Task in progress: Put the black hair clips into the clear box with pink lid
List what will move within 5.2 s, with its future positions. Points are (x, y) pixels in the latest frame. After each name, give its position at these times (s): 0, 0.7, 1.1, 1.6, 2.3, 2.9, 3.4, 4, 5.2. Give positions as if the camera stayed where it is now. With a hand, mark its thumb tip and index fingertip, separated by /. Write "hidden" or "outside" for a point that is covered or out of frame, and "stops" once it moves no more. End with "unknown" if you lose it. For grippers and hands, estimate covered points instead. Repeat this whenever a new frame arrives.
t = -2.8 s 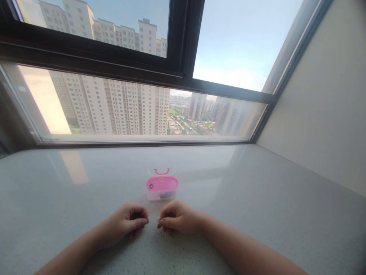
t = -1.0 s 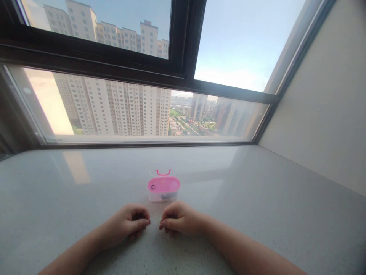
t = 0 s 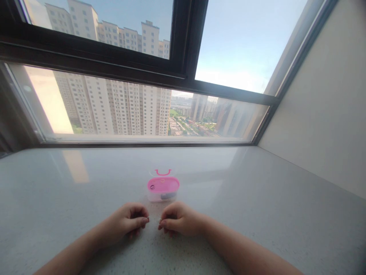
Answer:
left hand: (152, 220)/(146, 225) (149, 213)/(145, 217) (148, 213)/(144, 218) (148, 214)/(145, 217) stops
right hand: (159, 227)/(159, 230) (160, 221)/(161, 226) (160, 219)/(160, 227) (160, 218)/(160, 226) (159, 220)/(159, 227) (160, 222)/(160, 227) (160, 222)/(159, 227) (160, 223)/(159, 228) (165, 224)/(159, 227)

